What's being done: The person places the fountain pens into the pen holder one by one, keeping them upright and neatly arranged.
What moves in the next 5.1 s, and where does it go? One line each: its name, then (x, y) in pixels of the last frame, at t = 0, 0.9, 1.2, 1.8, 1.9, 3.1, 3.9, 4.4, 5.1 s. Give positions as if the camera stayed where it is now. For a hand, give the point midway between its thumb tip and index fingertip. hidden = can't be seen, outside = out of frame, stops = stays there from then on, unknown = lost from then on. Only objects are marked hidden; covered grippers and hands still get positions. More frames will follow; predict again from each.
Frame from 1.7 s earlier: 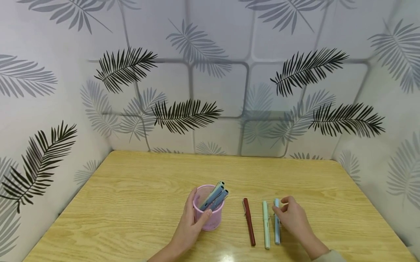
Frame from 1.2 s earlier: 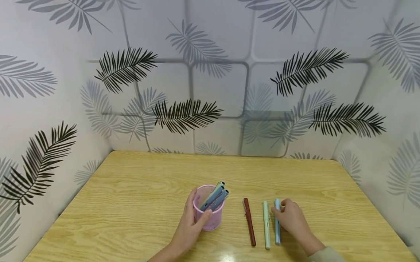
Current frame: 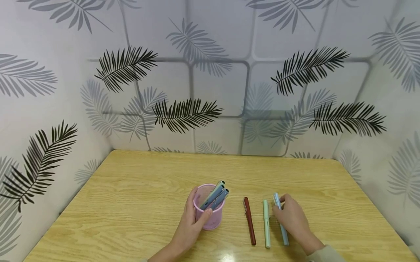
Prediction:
light blue fountain pen: (281, 219) (278, 208) (275, 202) (266, 196) (264, 195) (237, 190) (221, 198) (218, 201) (217, 203)
right hand: (273, 198) (274, 188) (273, 186) (266, 184) (264, 184) (242, 183) (226, 189) (220, 193) (222, 196)

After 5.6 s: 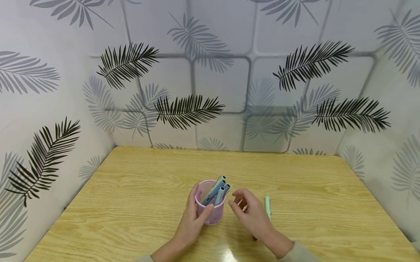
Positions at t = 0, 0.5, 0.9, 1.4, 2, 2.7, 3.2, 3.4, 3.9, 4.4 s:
right hand: (230, 194) (240, 194) (247, 194) (257, 192) (263, 196) (263, 200) (264, 201) (264, 201) (265, 197) (260, 190)

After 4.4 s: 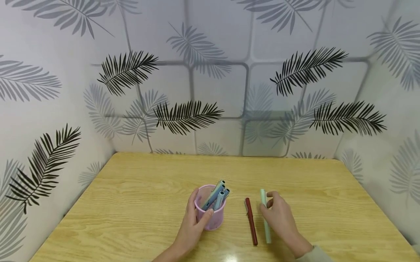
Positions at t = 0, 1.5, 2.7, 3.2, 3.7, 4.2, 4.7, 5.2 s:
mint green fountain pen: (266, 217) (240, 200) (216, 203) (206, 205) stops
right hand: (260, 194) (243, 188) (222, 193) (220, 193) (225, 194) (233, 194) (241, 195) (246, 195)

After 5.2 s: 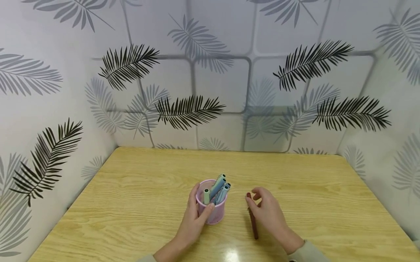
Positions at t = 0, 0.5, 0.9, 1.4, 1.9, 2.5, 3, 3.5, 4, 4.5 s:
dark red fountain pen: (253, 218) (252, 216) (252, 216) (252, 217) (255, 216) (255, 215) (254, 211) (251, 207) (247, 198) (244, 188)
right hand: (247, 190) (248, 194) (248, 195) (247, 198) (248, 199) (249, 195) (249, 191) (248, 189) (246, 183) (246, 180)

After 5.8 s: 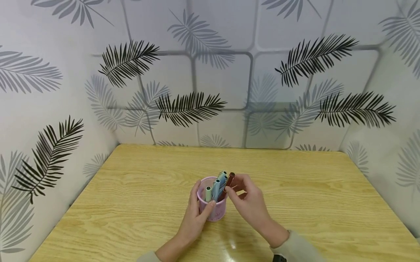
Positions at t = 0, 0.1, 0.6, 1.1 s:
dark red fountain pen: (226, 189) (223, 191) (219, 196) (219, 196)

